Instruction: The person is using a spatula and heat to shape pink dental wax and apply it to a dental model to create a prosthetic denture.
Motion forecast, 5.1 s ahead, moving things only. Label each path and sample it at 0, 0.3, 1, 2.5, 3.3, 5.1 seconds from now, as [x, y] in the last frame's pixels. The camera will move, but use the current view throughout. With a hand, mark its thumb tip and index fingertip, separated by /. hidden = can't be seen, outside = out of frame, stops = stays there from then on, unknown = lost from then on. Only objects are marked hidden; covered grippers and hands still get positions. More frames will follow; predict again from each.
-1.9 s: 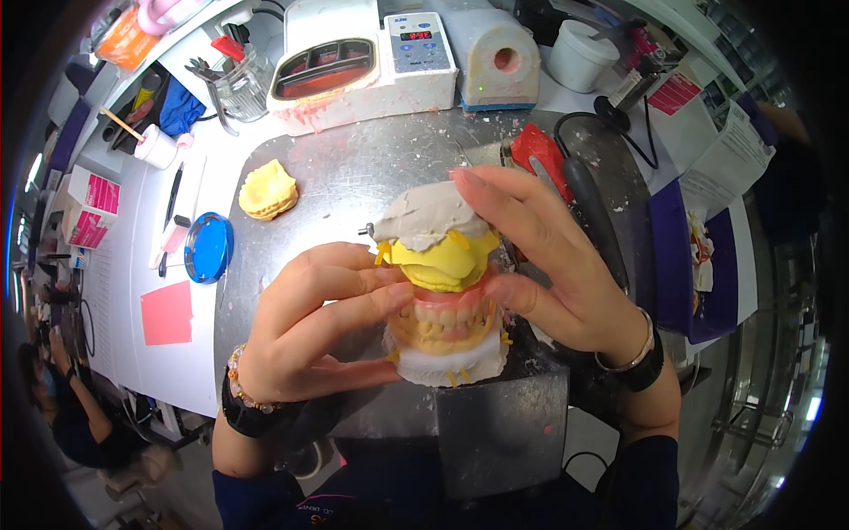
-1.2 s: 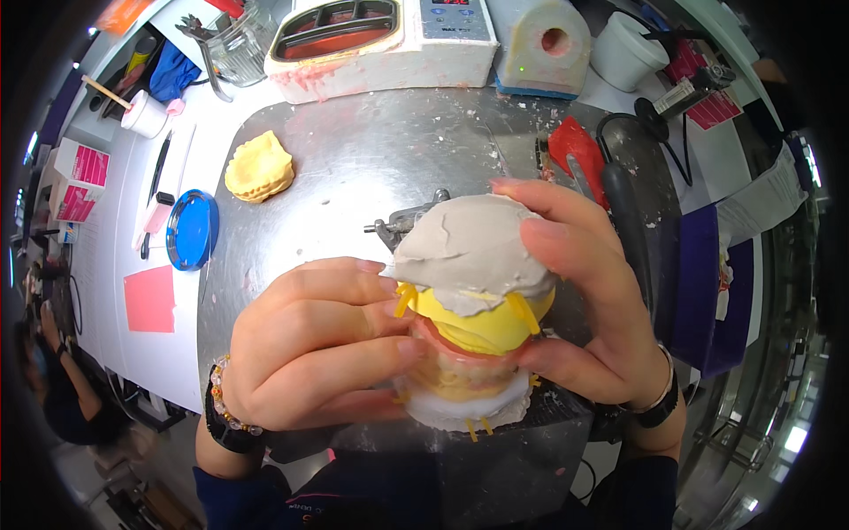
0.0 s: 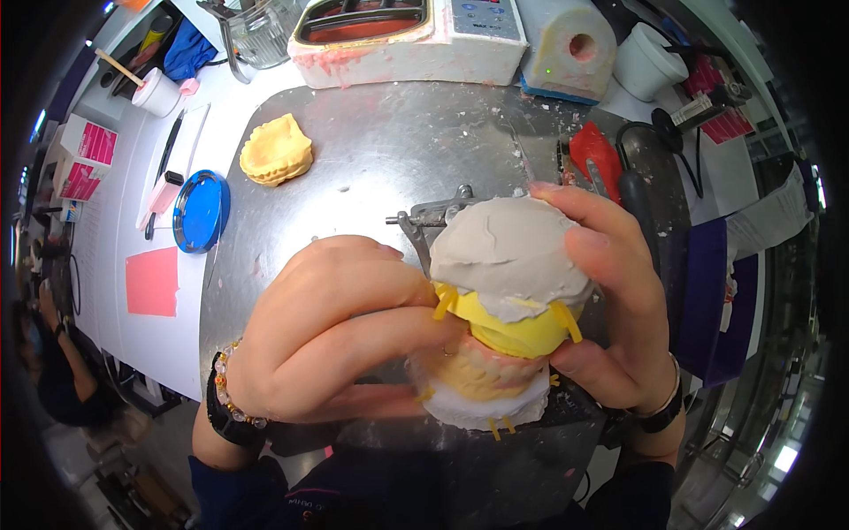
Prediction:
pink wax upper denture: [488, 360] [498, 357] [495, 357] [494, 338] [497, 330] [498, 346]
red-handled wax spatula: [568, 167] [568, 167] [568, 167] [566, 231] [617, 81] [515, 18]
left hand: [441, 398]/[441, 319] [441, 403]/[439, 317] [434, 385]/[440, 313] [422, 373]/[434, 298] [432, 377]/[455, 296] [434, 382]/[461, 312]
right hand: [540, 380]/[551, 234] [556, 366]/[564, 208] [512, 425]/[543, 231] [573, 244]/[560, 228] [602, 88]/[597, 67] [546, 6]/[521, 8]

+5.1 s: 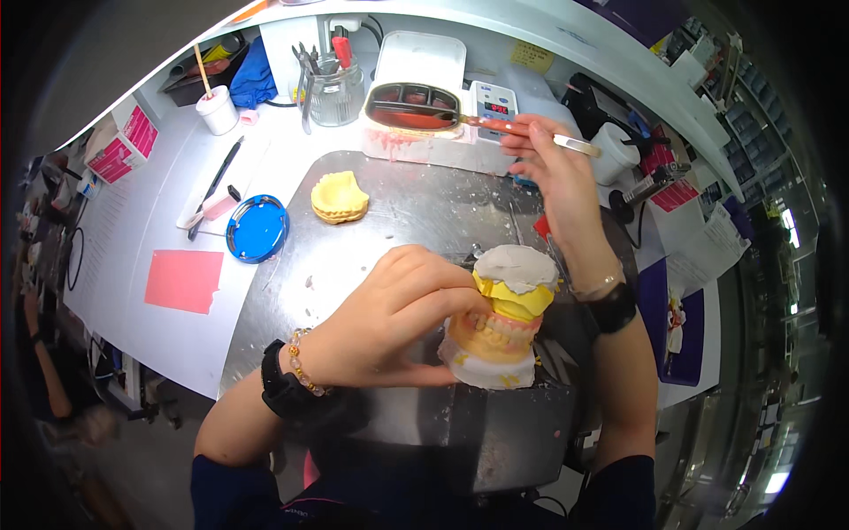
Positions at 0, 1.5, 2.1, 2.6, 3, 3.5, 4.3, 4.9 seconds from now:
articulator with dental casts: [501, 315] [494, 259] [492, 257] [492, 256] [498, 259] [495, 258] [490, 257] [489, 264]
pink wax upper denture: [504, 329] [496, 264] [493, 262] [494, 260] [499, 261] [493, 259] [489, 261] [488, 266]
red-handled wax spatula: [517, 130] [597, 241] [618, 260] [610, 204] [592, 180] [591, 181] [586, 177] [531, 131]
left hand: [454, 370]/[484, 303] [463, 325]/[472, 256] [457, 318]/[471, 255] [461, 320]/[472, 258] [471, 330]/[474, 257] [432, 290]/[429, 229] [461, 329]/[454, 249] [455, 329]/[457, 256]
right hand: [538, 125]/[522, 123] [660, 230]/[632, 226] [698, 263]/[663, 248] [648, 219]/[631, 200] [595, 189]/[592, 172] [595, 191]/[591, 173] [597, 190]/[593, 174] [549, 131]/[536, 125]

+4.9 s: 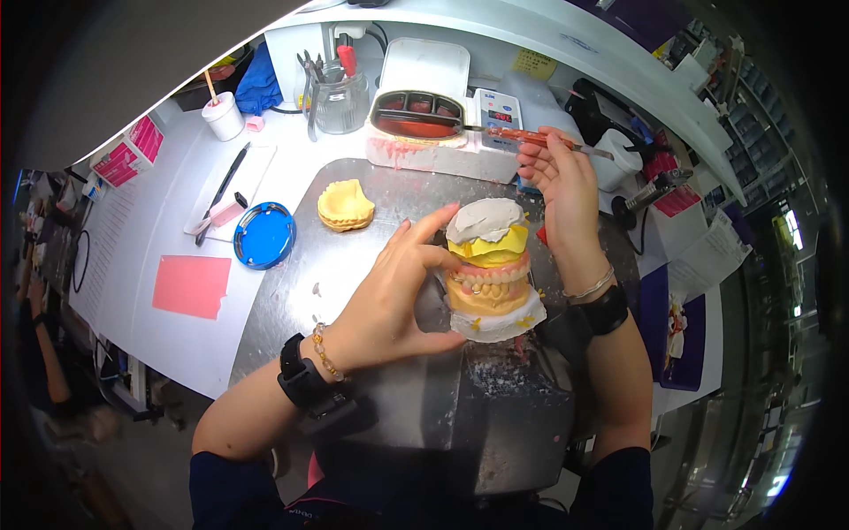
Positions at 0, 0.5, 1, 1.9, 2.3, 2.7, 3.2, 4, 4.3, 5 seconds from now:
articulator with dental casts: [491, 272] [489, 271] [485, 276] [453, 275] [456, 283] stops
pink wax upper denture: [490, 274] [488, 276] [485, 276] [548, 234] [546, 295] stops
red-handled wax spatula: [533, 138] hidden hidden [509, 244] stops
pink wax sheet: [191, 286] [191, 286] [191, 286] [191, 286] [191, 286] [191, 286] [192, 275] [304, 330] [301, 327] [304, 334]
handheld gas torch: [650, 192] [650, 192] [650, 192] [650, 192] [650, 192] [657, 181] [727, 211] [526, 513] [499, 490] [579, 449]
left hand: [457, 335]/[460, 265] [451, 332]/[458, 259] [452, 268]/[460, 204] [420, 183]/[439, 180] [335, 228]/[347, 216] [108, 309]/[100, 296] [168, 288]/[161, 288] [198, 394]/[230, 382] [198, 384]/[229, 376] [190, 376]/[226, 372]
right hand: [551, 139]/[539, 133] [537, 257]/[529, 236] [508, 300]/[528, 262] [551, 282]/[561, 263] [640, 190]/[651, 179] [637, 182]/[652, 182] [677, 184]/[690, 157] [547, 492]/[538, 429] [522, 496]/[524, 439] [584, 462]/[583, 409]

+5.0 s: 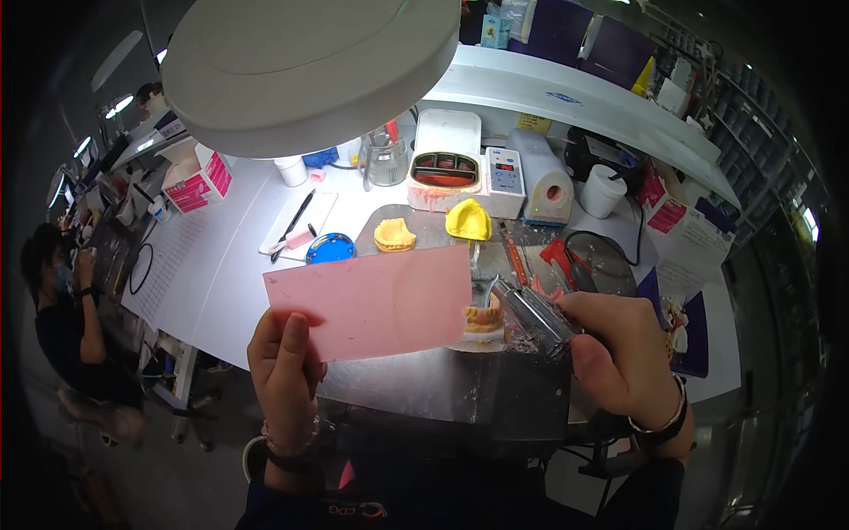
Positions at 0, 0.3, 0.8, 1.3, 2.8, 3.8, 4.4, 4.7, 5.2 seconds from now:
pink wax sheet: [371, 303] [375, 306] [380, 314] [370, 308] [397, 303] [427, 308] [285, 296] [287, 308] [287, 308]
small pink wax piece: hidden hidden hidden hidden hidden hidden [538, 229] [510, 211] [517, 207]
handheld gas torch: [537, 318] [512, 358] [497, 338] [505, 357] [636, 208] stops
left hand: [291, 312]/[314, 320] [293, 314]/[316, 323] [301, 320]/[320, 329] [289, 317]/[312, 323] [317, 310]/[333, 321] [396, 351]/[405, 338] [266, 269]/[268, 267] [285, 267]/[276, 242] outside/[560, 525]
right hand: [557, 355]/[557, 332] [536, 382]/[536, 359] [512, 381]/[520, 347] [533, 387]/[533, 354] [575, 194]/[587, 161] [453, 287]/[451, 283] [553, 203]/[539, 199] [537, 214]/[528, 200] [544, 216]/[535, 206]

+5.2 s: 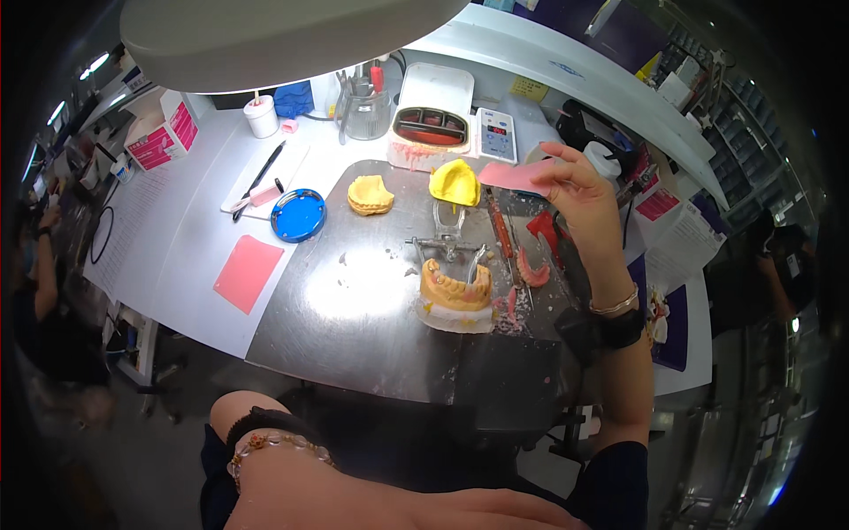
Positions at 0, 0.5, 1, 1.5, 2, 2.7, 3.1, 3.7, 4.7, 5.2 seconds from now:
small pink wax piece: [515, 176] [453, 192] [393, 173] [391, 175] [392, 175] [398, 179] [398, 176] stops
black-handled brush: hidden hidden [622, 146] [537, 149] [513, 184] [528, 171] [526, 167] [480, 155] [499, 175] [630, 144]
left hand: outside [442, 173]/[455, 177] [374, 155]/[378, 154] [373, 159]/[380, 158] [374, 159]/[380, 156] [378, 161]/[386, 156] [379, 161]/[388, 157] [391, 164]/[402, 162] [390, 167]/[401, 164] [386, 164]/[395, 157]
right hand: [543, 190]/[536, 177] [562, 184]/[567, 140] [610, 146]/[614, 141] [551, 139]/[543, 139] [509, 175]/[511, 174] [526, 166]/[526, 165] [511, 165]/[514, 166] [470, 143]/[484, 149] [498, 165]/[503, 169] [627, 130]/[638, 143]

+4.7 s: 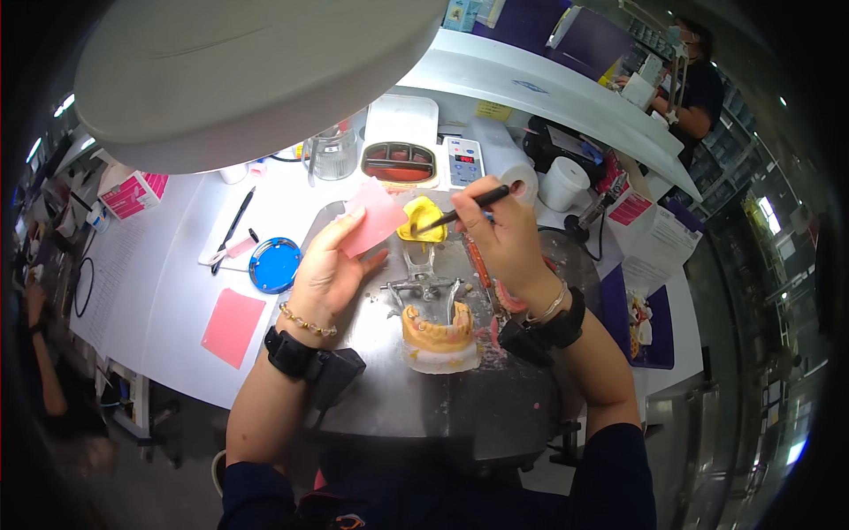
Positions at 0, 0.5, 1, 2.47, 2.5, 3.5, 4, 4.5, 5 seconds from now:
small pink wax piece: [371, 219] [368, 214] [385, 217] [434, 215] [434, 215] [429, 216] [427, 218] [429, 219] [431, 225]
black-handled brush: [464, 209] [595, 151] hidden hidden hidden hidden hidden hidden hidden
left hand: [354, 210]/[365, 204] [349, 208]/[359, 197] [370, 212]/[382, 208] [424, 224]/[422, 207] [425, 224]/[421, 203] [421, 233]/[412, 200] [415, 222]/[416, 202] [410, 206]/[424, 200] [419, 200]/[429, 192]
right hand: [462, 199]/[468, 202] [591, 138]/[603, 148] [576, 151]/[596, 132] [433, 212]/[441, 189] [431, 214]/[434, 192] [428, 229]/[417, 200] [437, 223]/[423, 204] [448, 202]/[422, 200] [443, 198]/[425, 195]

